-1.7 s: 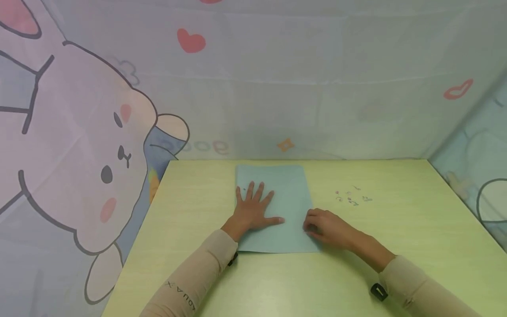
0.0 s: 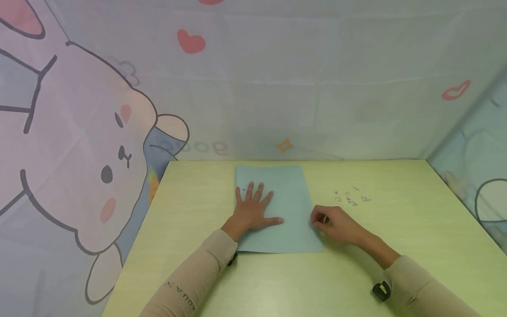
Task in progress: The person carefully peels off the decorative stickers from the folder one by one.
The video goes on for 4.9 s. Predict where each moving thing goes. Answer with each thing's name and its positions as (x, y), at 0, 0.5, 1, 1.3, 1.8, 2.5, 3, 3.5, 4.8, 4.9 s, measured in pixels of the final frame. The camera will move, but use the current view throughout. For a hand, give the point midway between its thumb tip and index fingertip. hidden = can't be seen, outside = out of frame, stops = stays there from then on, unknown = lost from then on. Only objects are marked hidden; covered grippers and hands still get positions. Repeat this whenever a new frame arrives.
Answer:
tiny round purple sticker: (311, 225) (324, 216) (330, 212) (333, 214) stops
right hand: (308, 220) (319, 210) (325, 208) (326, 209) (330, 203) (331, 200) (322, 202) (306, 204) (296, 213) (295, 213)

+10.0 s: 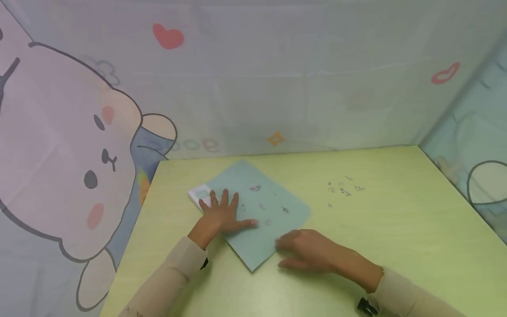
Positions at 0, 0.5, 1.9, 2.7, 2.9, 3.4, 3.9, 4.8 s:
dark purple pointed sticker: (285, 210) (285, 210) (285, 210) (285, 210) (285, 210) (279, 224) stops
right hand: (274, 250) (265, 259) (279, 220) (280, 219) (280, 220) (280, 218) (280, 217) (283, 213)

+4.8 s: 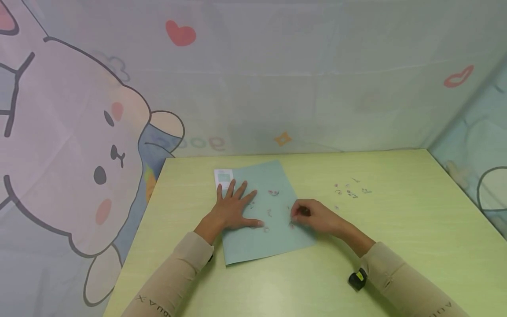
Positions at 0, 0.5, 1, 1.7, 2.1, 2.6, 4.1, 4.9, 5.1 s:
dark purple pointed sticker: (292, 225) (293, 222) (316, 210) (344, 210) (344, 212) (342, 211) (355, 205) stops
right hand: (288, 214) (290, 213) (311, 202) (343, 202) (338, 206) (338, 209) (347, 202) stops

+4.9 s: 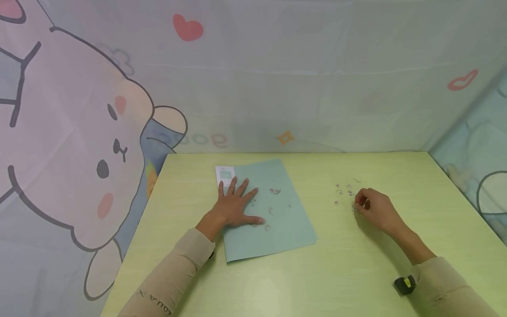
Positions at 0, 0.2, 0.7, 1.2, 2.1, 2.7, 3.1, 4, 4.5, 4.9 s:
right hand: (348, 202) (348, 201) (353, 203) (345, 200) (293, 192) (279, 192) stops

